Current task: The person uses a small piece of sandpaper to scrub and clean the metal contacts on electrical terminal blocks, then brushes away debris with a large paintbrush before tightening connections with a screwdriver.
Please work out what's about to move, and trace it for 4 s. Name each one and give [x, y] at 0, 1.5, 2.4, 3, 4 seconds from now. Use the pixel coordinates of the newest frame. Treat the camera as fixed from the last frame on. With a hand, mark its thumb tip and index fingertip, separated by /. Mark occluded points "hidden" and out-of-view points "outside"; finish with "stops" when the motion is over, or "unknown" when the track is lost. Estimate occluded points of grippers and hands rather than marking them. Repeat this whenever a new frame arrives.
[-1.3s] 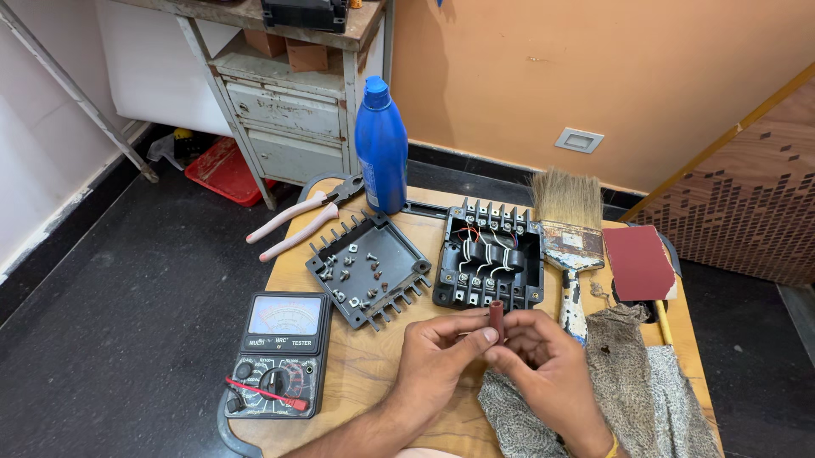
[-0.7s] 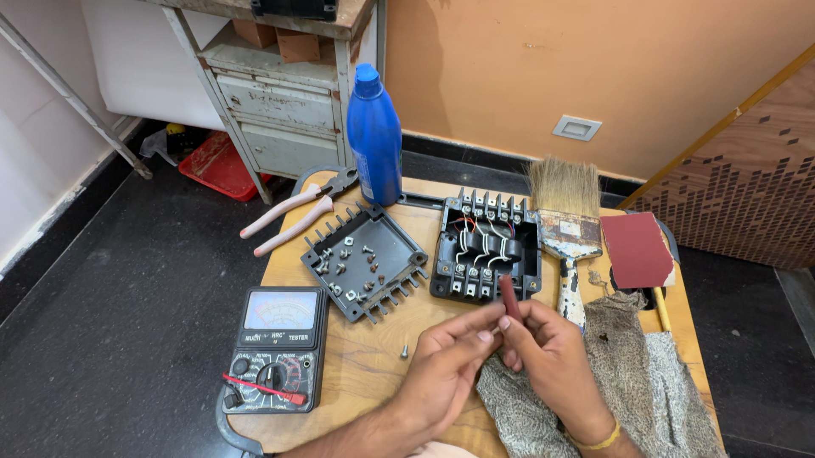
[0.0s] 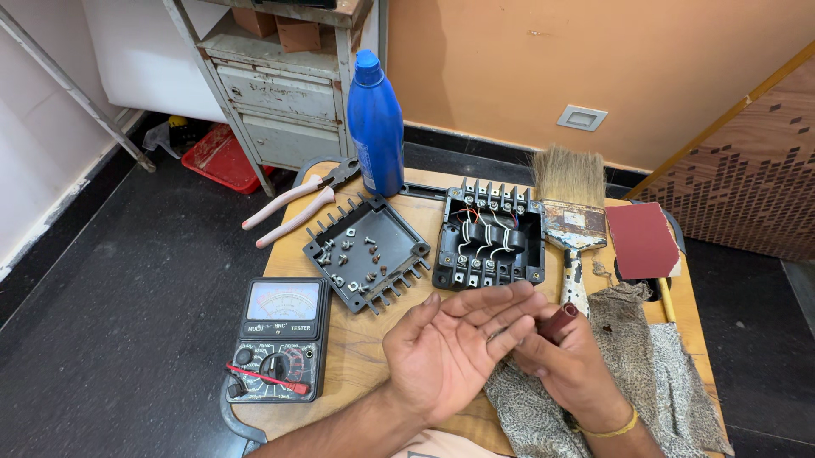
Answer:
small roll of red sandpaper: [558, 321] [521, 301] [522, 317] [540, 309] [554, 289]
flat metal contact strip: [495, 335] [492, 301] [511, 315] [527, 312] [532, 316]
left hand: [433, 293]/[509, 289] [477, 305]/[483, 307] [505, 322]/[514, 318] [523, 318]/[529, 313] [518, 313]/[524, 312]
right hand: [527, 336]/[514, 331] [520, 316]/[515, 304] [522, 337]/[533, 336] [542, 326]/[549, 325] [553, 307]/[558, 316]

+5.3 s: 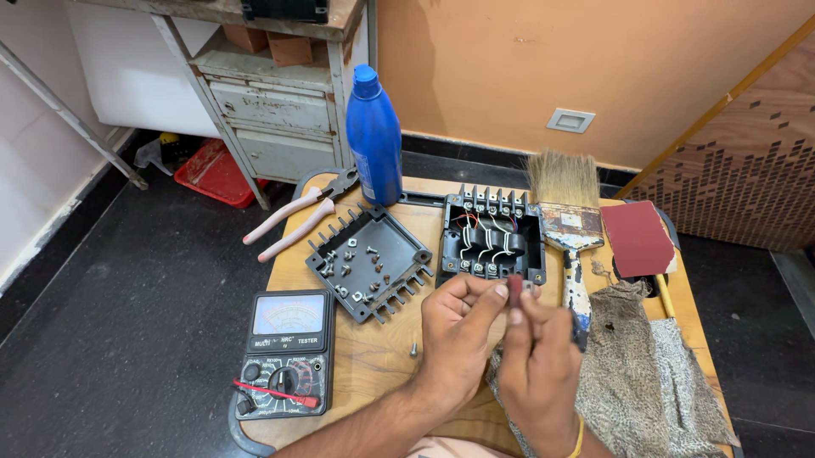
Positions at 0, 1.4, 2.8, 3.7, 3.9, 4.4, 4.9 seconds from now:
small roll of red sandpaper: [514, 291] [518, 266] [529, 280] [533, 283] [535, 280] [525, 290] [580, 267]
flat metal contact strip: [525, 288] [502, 288] [509, 294] [515, 295] [518, 299] [514, 294] [521, 291]
left hand: [498, 293]/[507, 294] [494, 294]/[500, 293] [493, 300]/[499, 303] [501, 299]/[509, 298] [510, 311]/[516, 305] [508, 301]/[513, 303] [501, 295]/[510, 300]
right hand: [517, 312]/[524, 304] [518, 290]/[527, 286] [527, 306]/[540, 298] [528, 307]/[542, 304] [533, 306]/[546, 304] [522, 311]/[535, 309] [585, 292]/[590, 282]

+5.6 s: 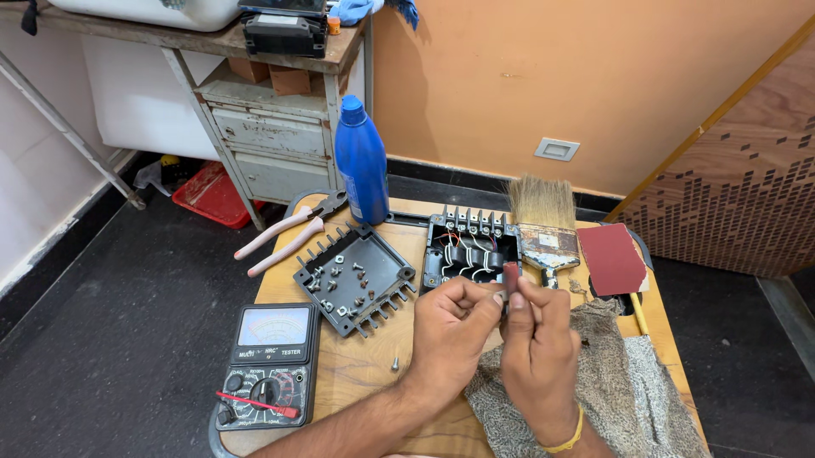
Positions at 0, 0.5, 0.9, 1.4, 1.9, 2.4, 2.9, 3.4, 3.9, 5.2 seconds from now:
small roll of red sandpaper: [511, 277] [516, 293] [537, 281] [534, 288] [529, 311] [522, 286] [533, 284] [525, 292] [526, 303] [508, 295]
flat metal contact strip: [503, 295] [509, 300] [515, 305] [512, 310] [512, 299] [508, 306] [513, 306] [508, 299] [514, 304] hidden
right hand: [519, 300]/[522, 289] [519, 311]/[533, 308] [535, 304]/[549, 299] [531, 310]/[545, 306] [532, 334]/[539, 328] [525, 307]/[533, 304] [533, 312]/[542, 307] [525, 313]/[537, 315] [525, 317]/[535, 325] [506, 310]/[511, 317]

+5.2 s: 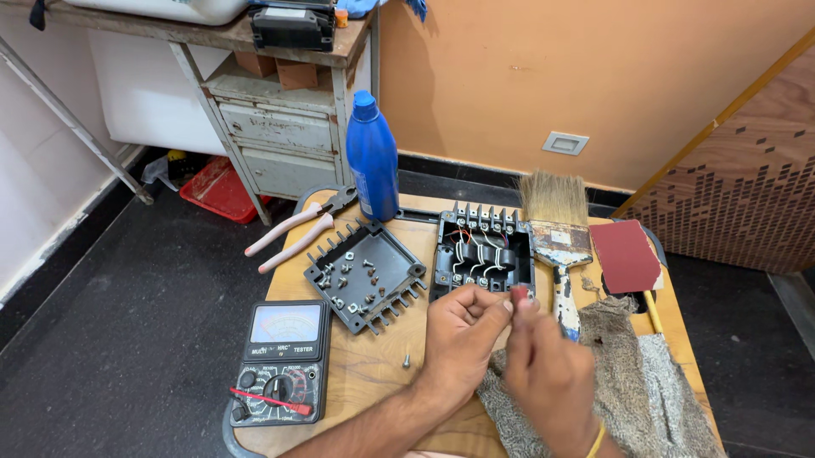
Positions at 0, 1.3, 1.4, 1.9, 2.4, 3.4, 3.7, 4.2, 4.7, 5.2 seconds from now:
small roll of red sandpaper: [520, 296] [548, 287] [555, 293] [517, 300] [517, 308] [557, 276] [551, 280] [540, 286] [530, 291] [521, 296]
flat metal contact strip: hidden [523, 307] [519, 301] [529, 300] [506, 304] [533, 322] [514, 313] [516, 333] [526, 299] [498, 291]
left hand: [509, 302]/[511, 308] [505, 305]/[511, 312] [498, 303]/[504, 312] [507, 309]/[509, 313] [494, 310]/[500, 311] [514, 326]/[512, 334] [497, 308]/[497, 317] [509, 314]/[507, 325] [509, 314]/[515, 305] [487, 299]/[493, 305]
right hand: [517, 312]/[522, 319] [551, 309]/[558, 301] [558, 315]/[564, 308] [521, 323]/[526, 310] [518, 330]/[524, 324] [569, 291]/[562, 288] [567, 304]/[553, 286] [527, 346]/[516, 350] [530, 315]/[517, 319] [525, 319]/[534, 286]

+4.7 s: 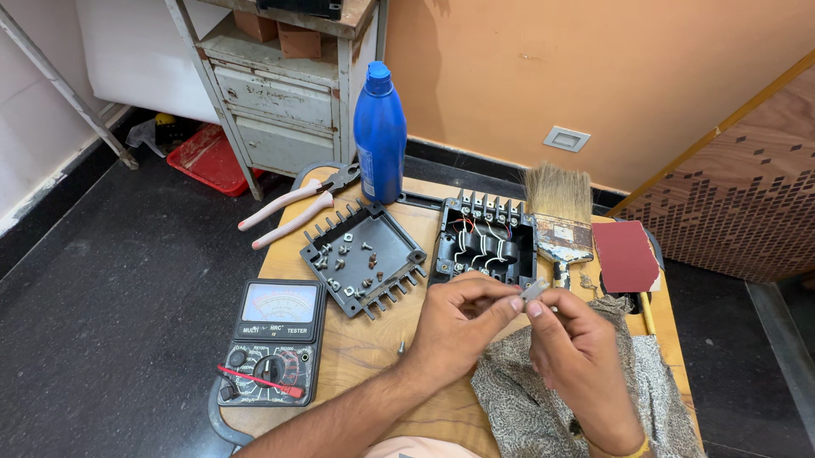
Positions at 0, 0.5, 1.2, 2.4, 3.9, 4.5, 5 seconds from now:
small roll of red sandpaper: [537, 283] [526, 288] [515, 288] [527, 288] [523, 290] [553, 284] [541, 291]
flat metal contact strip: [532, 291] [504, 282] [506, 304] [515, 305] [515, 307] [536, 308] [530, 310]
left hand: [514, 305]/[520, 297] [492, 289]/[497, 296] [501, 305]/[503, 309] [509, 314]/[514, 317] [507, 310]/[506, 314] [522, 317]/[527, 310] [519, 315]/[522, 314]
right hand: [536, 307]/[520, 311] [530, 311]/[541, 278] [518, 309]/[523, 284] [526, 310]/[534, 288] [530, 314]/[539, 313] [553, 311]/[564, 306] [544, 313]/[554, 309]

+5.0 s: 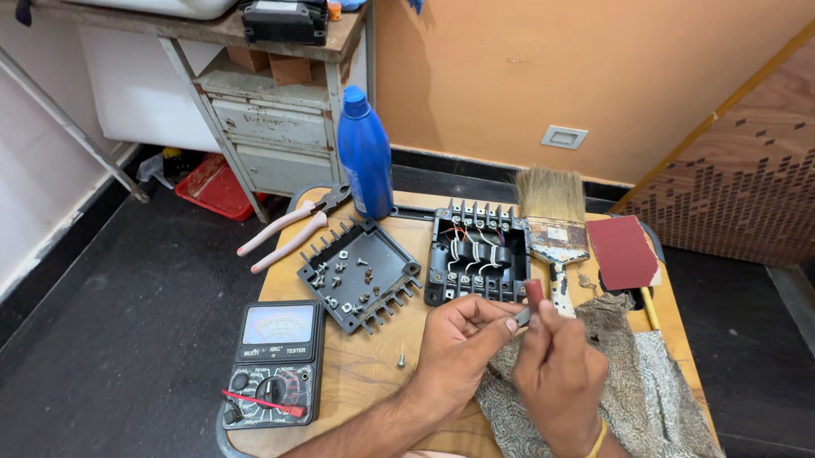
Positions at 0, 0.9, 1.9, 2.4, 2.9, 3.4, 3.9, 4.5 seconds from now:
small roll of red sandpaper: [534, 296] [516, 314] [517, 361] [576, 328] [566, 312] [546, 322] [534, 327] [574, 316]
flat metal contact strip: [522, 317] [529, 311] [507, 291] [535, 357] [539, 372] [542, 361] [539, 363] [501, 316]
grey speckled rag: [611, 392] [611, 392] [611, 392] [563, 420] [556, 422] [553, 415] [550, 422] [545, 395]
left hand: [511, 322]/[514, 321] [502, 319]/[504, 321] [488, 306]/[496, 299] [528, 360]/[529, 360] [522, 381]/[524, 380] [530, 386]/[527, 370] [517, 367]/[522, 370] [485, 326]/[491, 324]
right hand: [538, 319]/[547, 314] [521, 337]/[525, 330] [502, 413]/[518, 383] [545, 360]/[558, 330] [565, 338]/[567, 341] [564, 355]/[545, 340] [545, 368]/[533, 352] [547, 393]/[556, 333]

